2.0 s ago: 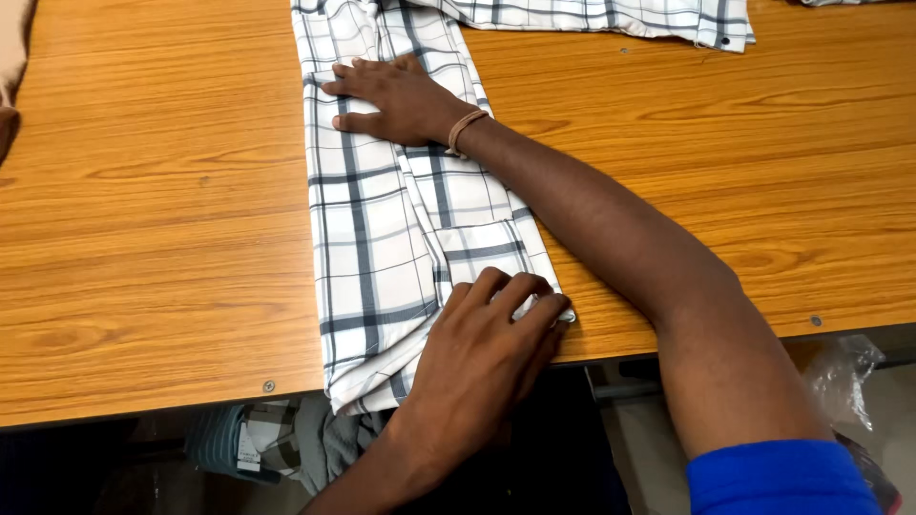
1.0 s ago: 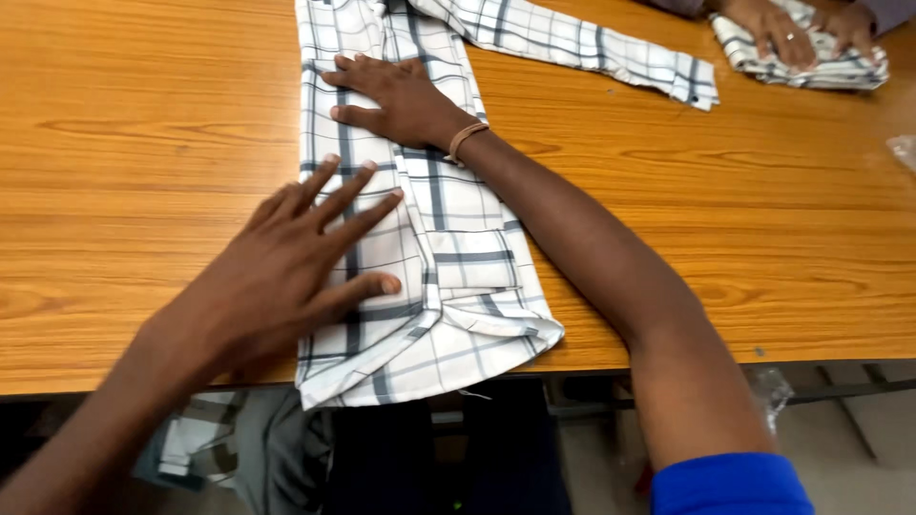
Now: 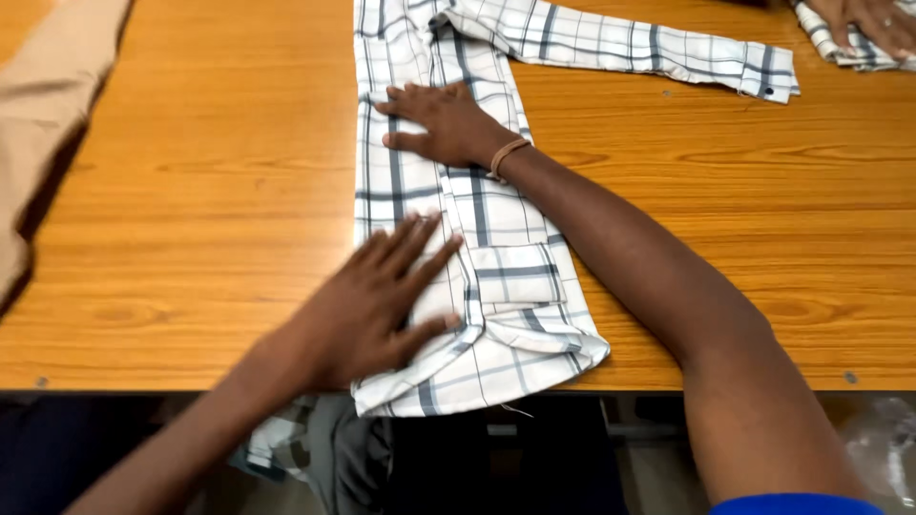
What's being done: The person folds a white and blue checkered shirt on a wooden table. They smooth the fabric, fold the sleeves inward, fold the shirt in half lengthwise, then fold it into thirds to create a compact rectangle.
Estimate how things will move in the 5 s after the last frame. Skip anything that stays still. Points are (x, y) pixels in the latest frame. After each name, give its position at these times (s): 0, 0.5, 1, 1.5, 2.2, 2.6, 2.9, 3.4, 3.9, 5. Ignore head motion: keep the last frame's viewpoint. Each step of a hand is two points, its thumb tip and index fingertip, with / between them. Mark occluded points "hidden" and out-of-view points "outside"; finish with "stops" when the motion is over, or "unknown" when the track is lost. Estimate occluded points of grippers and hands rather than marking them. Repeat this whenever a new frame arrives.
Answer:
left hand: (457, 321)/(459, 238) (469, 275)/(462, 200) (511, 400)/(544, 291) (483, 340)/(466, 248) (472, 313)/(455, 222) (512, 296)/(513, 219) (478, 285)/(460, 205) (495, 305)/(471, 215) (516, 382)/(512, 272) (475, 248)/(451, 179)

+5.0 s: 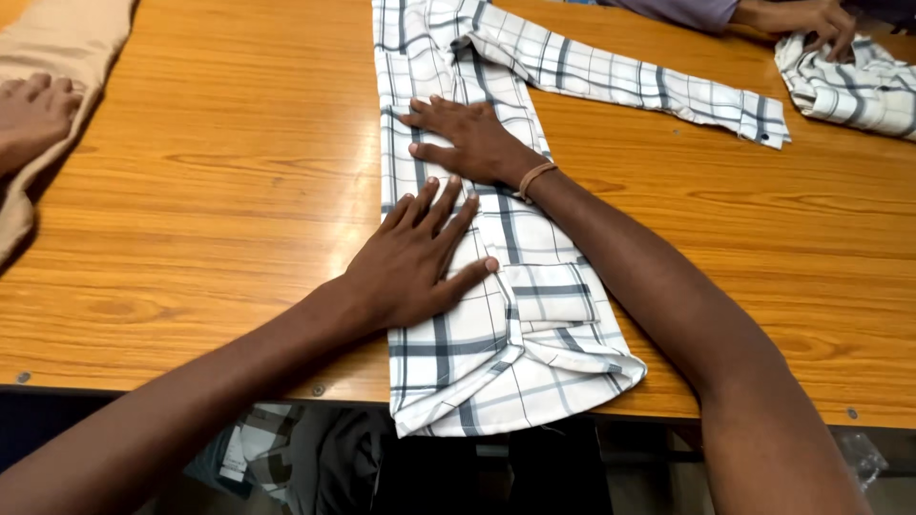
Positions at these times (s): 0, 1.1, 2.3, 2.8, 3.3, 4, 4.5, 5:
left hand: (495, 267)/(470, 196) (752, 441)/(727, 401) (551, 263)/(497, 230) outside/(688, 394) (495, 296)/(477, 241) (480, 155)/(466, 131) (449, 126)/(426, 58) (528, 463)/(525, 342)

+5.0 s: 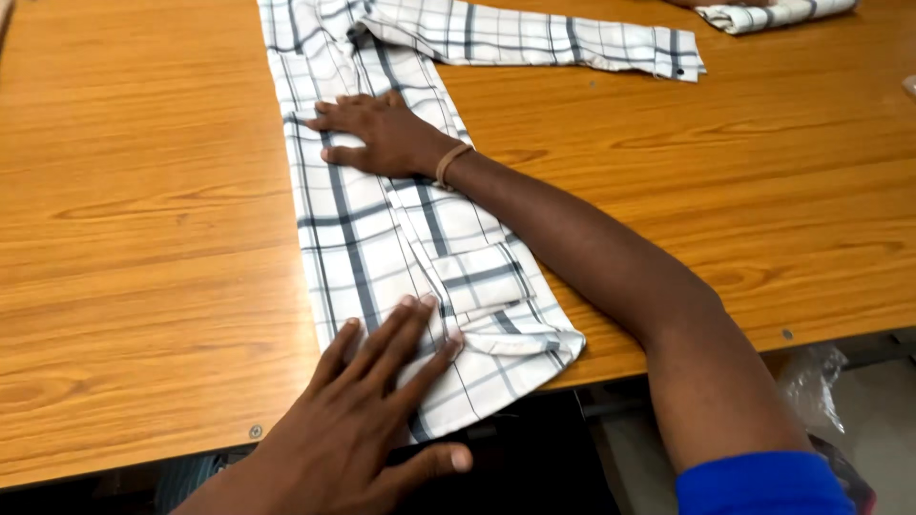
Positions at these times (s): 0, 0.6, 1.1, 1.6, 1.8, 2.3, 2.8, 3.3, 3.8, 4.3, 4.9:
white and blue checkered shirt: (388, 189) (388, 189) (388, 189) (388, 189) (388, 189) (388, 189) (388, 189) (388, 189) (388, 189) (388, 189) (399, 169)
left hand: (454, 443)/(440, 322) (460, 421)/(440, 308) (429, 391)/(405, 297) (346, 361)/(318, 266) (392, 374)/(375, 280) (396, 371)/(376, 288) (405, 376)/(384, 293) (367, 247)/(355, 198) (433, 286)/(442, 222) (422, 295)/(436, 234) (431, 293)/(439, 234)
right hand: (324, 158)/(308, 123) (318, 156)/(305, 119) (329, 153)/(316, 119) (323, 157)/(307, 121) (321, 158)/(306, 123) (288, 191)/(289, 139) (285, 142)/(296, 90) (261, 125)/(267, 81) (269, 120)/(278, 65) (339, 38)/(353, 8) (627, 54)/(641, 29)

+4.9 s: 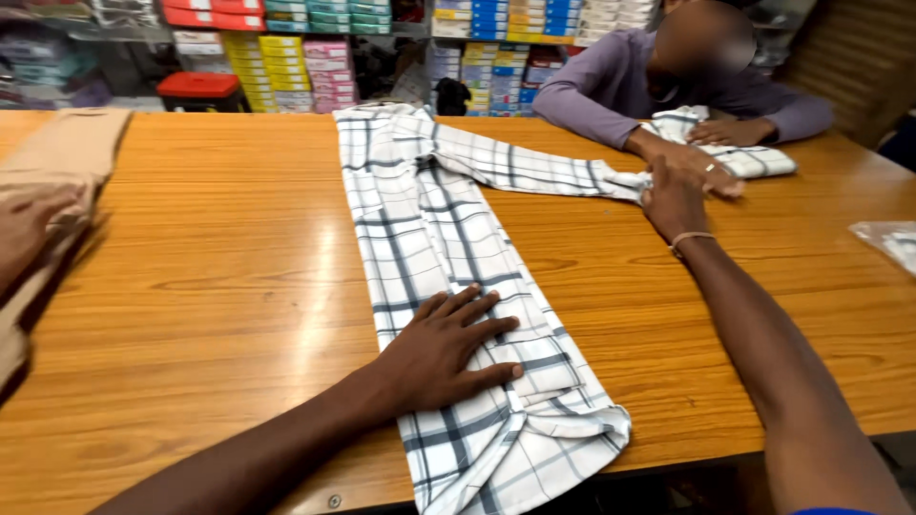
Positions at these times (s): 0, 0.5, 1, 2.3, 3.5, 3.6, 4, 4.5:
left hand: (514, 370)/(509, 321) (418, 246)/(435, 255) (399, 259)/(370, 217) (454, 297)/(448, 276) (458, 383)/(485, 346) (464, 364)/(472, 309) (484, 357)/(499, 302) (494, 381)/(505, 321)
right hand: (641, 186)/(651, 169) (485, 231)/(497, 207) (461, 317)/(456, 320) (435, 174)/(461, 172) (375, 173)/(376, 149) (370, 171)/(370, 151) (385, 178)/(391, 163) (378, 183)/(382, 156)

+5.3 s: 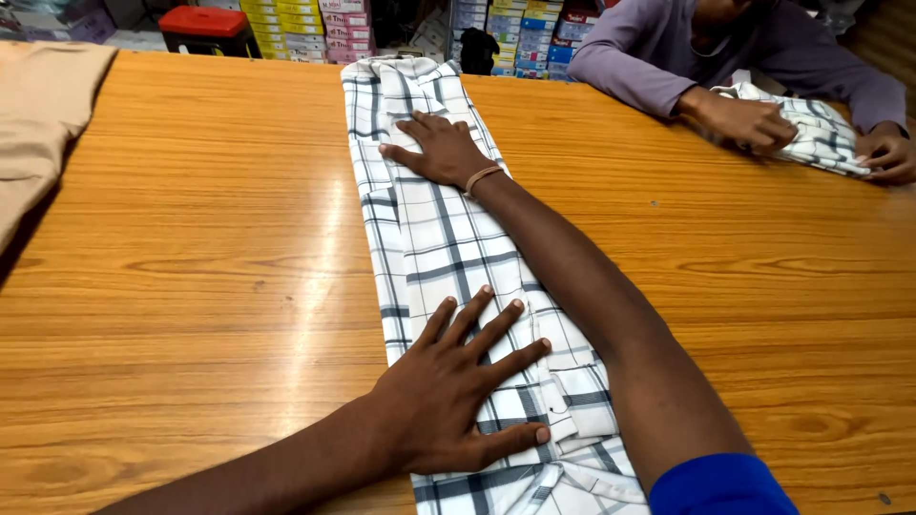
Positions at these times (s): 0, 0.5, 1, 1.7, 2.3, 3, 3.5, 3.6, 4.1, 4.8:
left hand: (543, 438)/(542, 342) (545, 491)/(549, 358) (551, 504)/(552, 362) (528, 377)/(530, 303) (531, 418)/(552, 339) (515, 373)/(522, 322) (518, 378)/(526, 320) (518, 379)/(527, 319) (518, 372)/(527, 316) (507, 350)/(513, 287)
right hand: (384, 152)/(401, 124) (388, 150)/(396, 118) (389, 142)/(401, 113) (391, 146)/(410, 130) (395, 144)/(403, 117) (397, 153)/(401, 123) (401, 172)/(403, 145) (403, 165)/(402, 141) (416, 161)/(412, 137) (417, 169)/(419, 141)

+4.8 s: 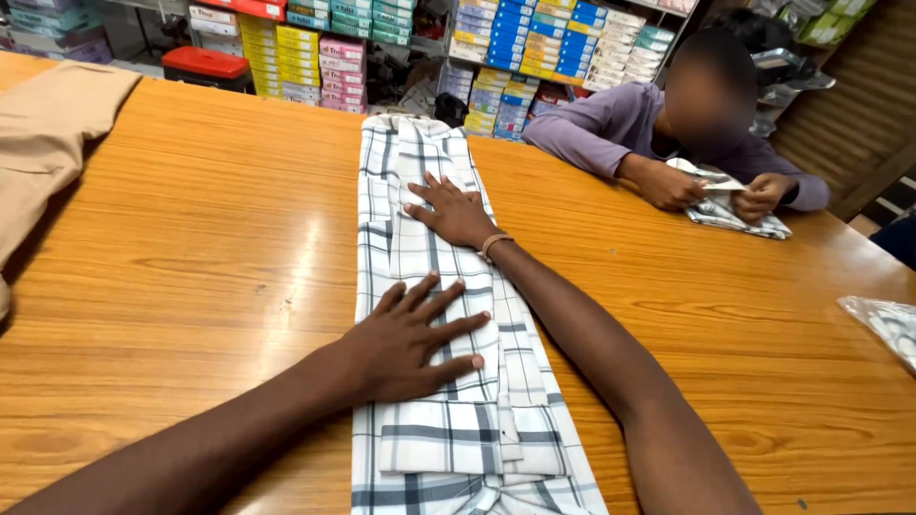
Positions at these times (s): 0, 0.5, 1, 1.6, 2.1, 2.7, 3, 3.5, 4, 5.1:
left hand: (479, 365)/(486, 315) (484, 388)/(509, 341) (478, 370)/(496, 320) (475, 367)/(485, 304) (458, 340)/(451, 287) (479, 380)/(481, 317) (476, 374)/(477, 319) (458, 337)/(450, 289) (468, 352)/(467, 315) (474, 364)/(483, 319)
right hand: (407, 211)/(410, 187) (405, 211)/(412, 187) (414, 205)/(415, 186) (411, 203)/(419, 173) (415, 201)/(426, 179) stops

